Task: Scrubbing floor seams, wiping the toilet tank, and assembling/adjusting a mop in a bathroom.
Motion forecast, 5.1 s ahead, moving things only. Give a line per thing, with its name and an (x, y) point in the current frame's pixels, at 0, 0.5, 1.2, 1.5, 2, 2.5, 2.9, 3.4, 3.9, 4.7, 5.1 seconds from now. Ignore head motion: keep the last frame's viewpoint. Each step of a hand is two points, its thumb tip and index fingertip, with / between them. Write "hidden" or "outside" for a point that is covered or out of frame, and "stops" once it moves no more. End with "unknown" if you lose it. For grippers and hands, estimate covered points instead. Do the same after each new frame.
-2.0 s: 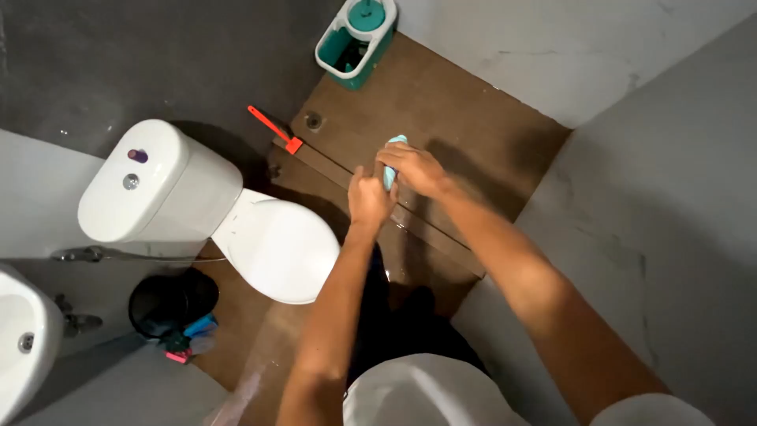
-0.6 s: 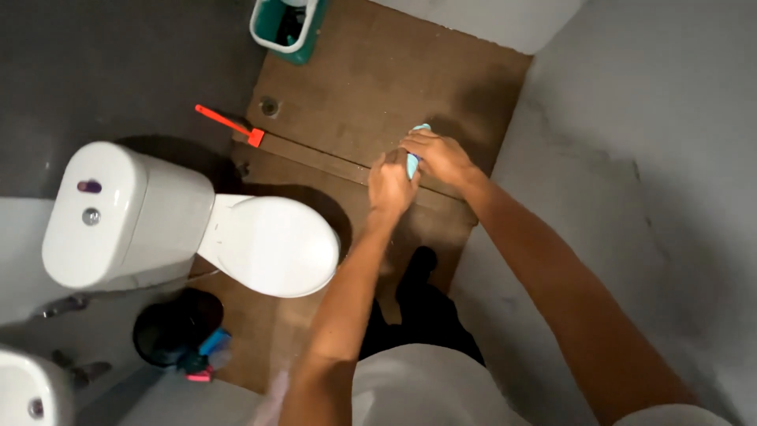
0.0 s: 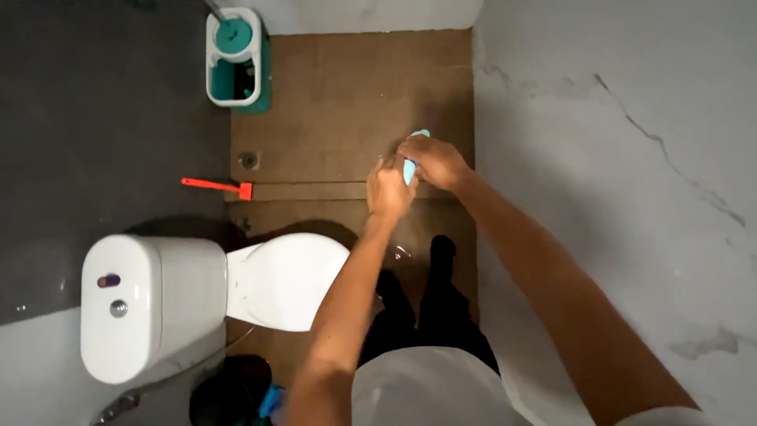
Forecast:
light blue cleaner bottle: (413, 157) (424, 168) (391, 162) (389, 146) (403, 121) (397, 115) (361, 141) (345, 156) (303, 184) (283, 205) (307, 195)
left hand: (413, 178)/(403, 161) (423, 187)/(415, 160) (392, 180)/(378, 156) (392, 166)/(379, 157) (409, 140)/(391, 119) (404, 132)/(388, 120) (371, 159)/(354, 147) (354, 174)/(337, 164) (318, 199)/(296, 192) (299, 220)/(279, 215) (317, 210)/(298, 202)
right hand: (415, 168)/(401, 150) (425, 180)/(415, 162) (394, 170)/(380, 159) (393, 154)/(376, 141) (408, 127)/(390, 116) (404, 122)/(384, 112) (368, 148)/(347, 141) (352, 164)/(329, 155) (312, 191)/(287, 186) (295, 212)/(269, 211) (317, 200)/(292, 196)

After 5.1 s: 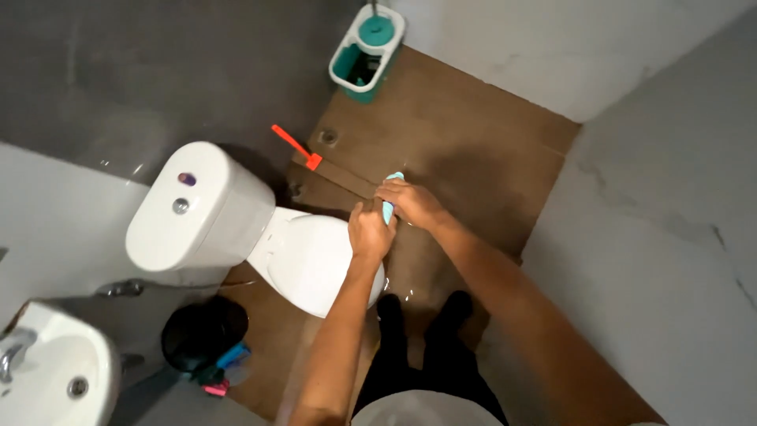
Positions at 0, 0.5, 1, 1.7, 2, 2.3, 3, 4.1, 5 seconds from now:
light blue cleaner bottle: (390, 199) (438, 210) (484, 230) (504, 257) (501, 262) (491, 256) (468, 218) (467, 210) (509, 232)
left hand: (392, 217)/(381, 201) (437, 225)/(429, 207) (476, 246)/(480, 215) (497, 274)/(495, 246) (496, 280)/(490, 255) (488, 275)/(479, 249) (458, 237)/(455, 216) (459, 228)/(455, 205) (506, 251)/(497, 227)
right hand: (395, 208)/(378, 194) (438, 219)/(427, 200) (479, 239)/(476, 219) (498, 268)/(498, 246) (498, 270)/(492, 252) (485, 262)/(481, 248) (465, 229)/(460, 210) (463, 222)/(460, 203) (504, 237)/(498, 225)

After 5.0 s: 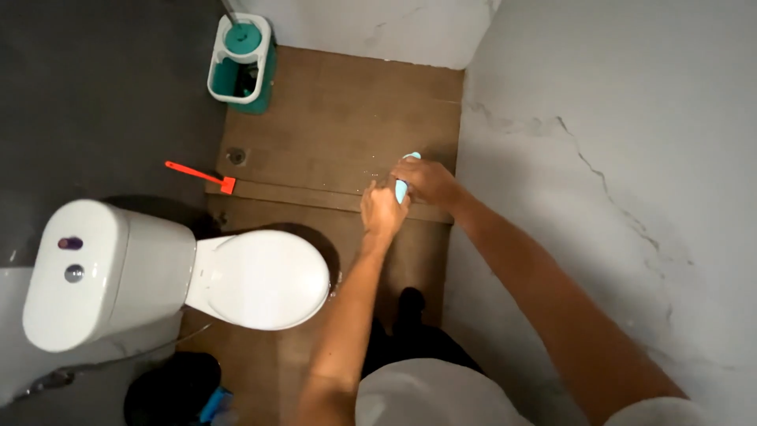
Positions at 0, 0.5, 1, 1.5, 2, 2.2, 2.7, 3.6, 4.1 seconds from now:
light blue cleaner bottle: (405, 178) (369, 186) (346, 190) (332, 179) (259, 180) (231, 186) (203, 184) (296, 142) (341, 136)
left hand: (408, 195)/(393, 177) (376, 204)/(359, 191) (355, 208)/(337, 197) (339, 198)/(322, 187) (272, 197)/(256, 189) (246, 206)/(227, 196) (215, 199)/(196, 194) (332, 172)/(305, 158) (346, 158)/(335, 119)
right hand: (403, 184)/(394, 175) (375, 194)/(357, 184) (355, 196)/(332, 190) (338, 188)/(318, 178) (261, 190)/(242, 183) (232, 193)/(213, 190) (219, 188)/(193, 160) (302, 157)/(298, 119) (367, 150)/(340, 122)

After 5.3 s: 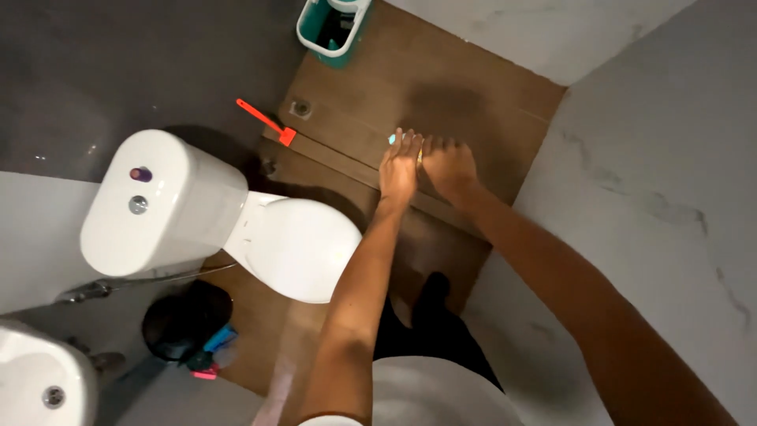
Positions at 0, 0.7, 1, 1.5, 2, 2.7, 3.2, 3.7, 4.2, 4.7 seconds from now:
light blue cleaner bottle: (418, 151) (386, 147) (389, 146) (405, 150) (443, 162) (462, 169) (472, 170) (492, 168) (506, 176) (513, 196)
left hand: (411, 157)/(417, 135) (383, 158)/(389, 129) (384, 155)/(390, 122) (402, 160)/(401, 134) (442, 171)/(443, 148) (459, 177)/(464, 155) (467, 180)/(474, 158) (490, 177)/(496, 154) (502, 183)/(513, 162) (508, 204)/(519, 182)
right hand: (432, 156)/(433, 147) (402, 163)/(396, 137) (404, 160)/(402, 134) (409, 164)/(418, 150) (450, 166)/(456, 162) (473, 174)/(476, 174) (485, 179)/(487, 180) (508, 176)/(510, 173) (518, 181)/(520, 179) (524, 201)/(527, 201)

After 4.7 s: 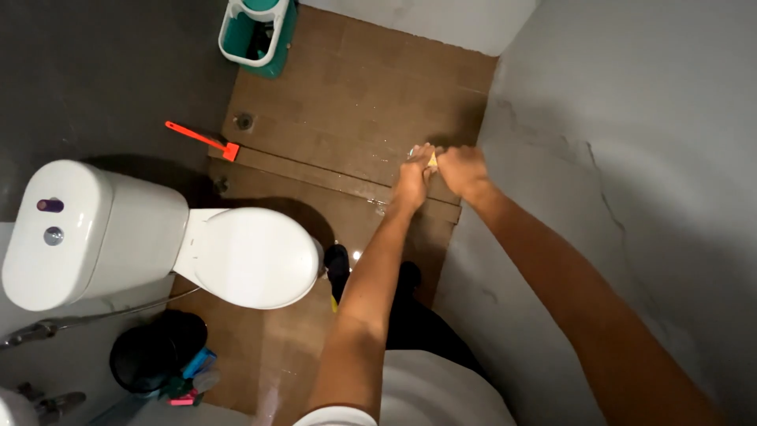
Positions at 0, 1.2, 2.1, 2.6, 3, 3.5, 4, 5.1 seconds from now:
light blue cleaner bottle: (432, 160) (455, 164) (454, 181) (453, 193) (450, 203) (451, 212) (448, 204) (412, 151)
left hand: (429, 169)/(433, 145) (449, 175)/(459, 152) (443, 186)/(458, 169) (442, 195)/(460, 183) (445, 212)/(459, 195) (438, 216)/(456, 201) (426, 212)/(454, 193) (420, 162)/(401, 130)
right hand: (443, 163)/(447, 162) (467, 172)/(470, 167) (458, 194)/(465, 190) (462, 211)/(462, 207) (454, 221)/(459, 213) (453, 226)/(459, 225) (448, 220)/(457, 212) (426, 184)/(430, 138)

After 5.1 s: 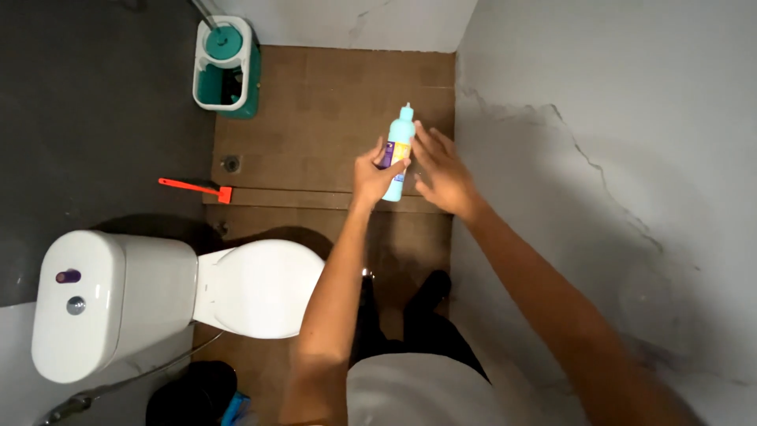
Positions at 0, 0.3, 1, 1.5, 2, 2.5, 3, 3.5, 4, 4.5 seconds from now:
light blue cleaner bottle: (397, 154) (394, 164) (354, 166) (341, 175) (358, 193) (392, 216) (399, 234) (408, 239) (414, 234) (404, 235)
left hand: (407, 161)/(383, 137) (398, 166)/(391, 157) (358, 184)/(350, 171) (343, 194)/(334, 190) (358, 214)/(346, 196) (394, 237)/(379, 217) (401, 254)/(386, 240) (409, 259)/(393, 251) (414, 255)/(399, 253) (405, 253)/(390, 238)
right hand: (417, 180)/(412, 136) (408, 183)/(384, 152) (361, 187)/(344, 159) (343, 197)/(324, 175) (362, 206)/(345, 185) (396, 228)/(379, 210) (402, 245)/(386, 228) (411, 251)/(395, 231) (418, 247)/(403, 227) (408, 248)/(391, 228)

